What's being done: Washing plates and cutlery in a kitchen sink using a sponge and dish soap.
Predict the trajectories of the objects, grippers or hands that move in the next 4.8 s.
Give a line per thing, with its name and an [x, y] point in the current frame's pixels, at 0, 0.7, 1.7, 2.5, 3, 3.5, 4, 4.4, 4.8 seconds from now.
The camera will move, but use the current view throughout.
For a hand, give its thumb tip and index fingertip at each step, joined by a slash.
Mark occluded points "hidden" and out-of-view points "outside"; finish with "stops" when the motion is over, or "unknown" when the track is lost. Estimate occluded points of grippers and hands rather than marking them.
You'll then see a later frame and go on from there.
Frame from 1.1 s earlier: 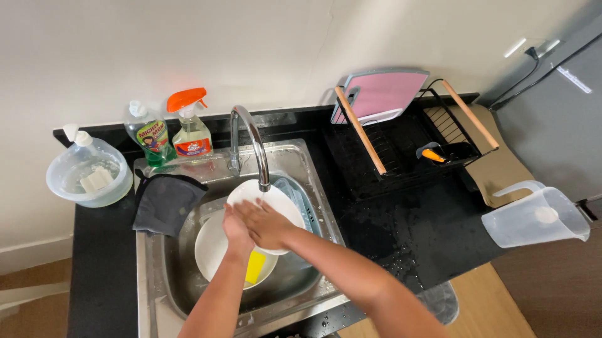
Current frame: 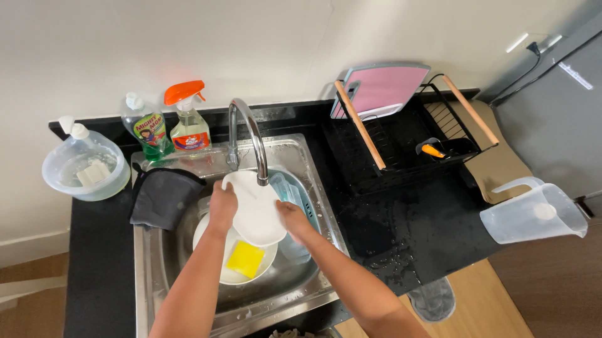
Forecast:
white oval plate: [255, 207] [275, 204] [256, 213] [282, 195] [270, 200] [258, 204] [260, 209] [265, 205] [267, 198]
left hand: [228, 182]/[224, 182] [267, 187]/[259, 189] [229, 181]/[242, 202] [249, 164]/[260, 178] [255, 178]/[260, 177] [237, 196]/[244, 195] [241, 202]/[248, 198] [236, 198]/[246, 194] [229, 202]/[243, 199]
right hand: [274, 200]/[270, 208] [300, 196]/[296, 198] [250, 204]/[255, 182] [300, 197]/[301, 195] [295, 214]/[280, 201] [246, 195]/[255, 177] [265, 170]/[269, 165] [261, 178]/[272, 160] [247, 229]/[236, 209]

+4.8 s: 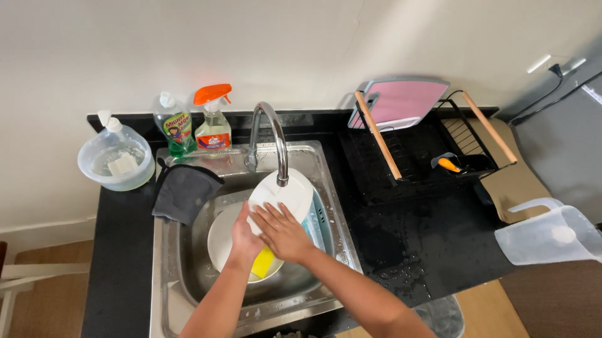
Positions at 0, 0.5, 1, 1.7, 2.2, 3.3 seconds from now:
white oval plate: [280, 202] [270, 213] [275, 216] [292, 202] [292, 216] [276, 210]
left hand: [244, 204]/[258, 202] [239, 207]/[251, 205] [247, 200]/[249, 203] [254, 184]/[257, 198] [276, 192]/[280, 197] [250, 183]/[262, 192]
right hand: [260, 231]/[251, 211] [258, 207]/[264, 185] [254, 199]/[256, 188] [304, 189]/[300, 178] [293, 248]/[282, 237] [265, 206]/[267, 182]

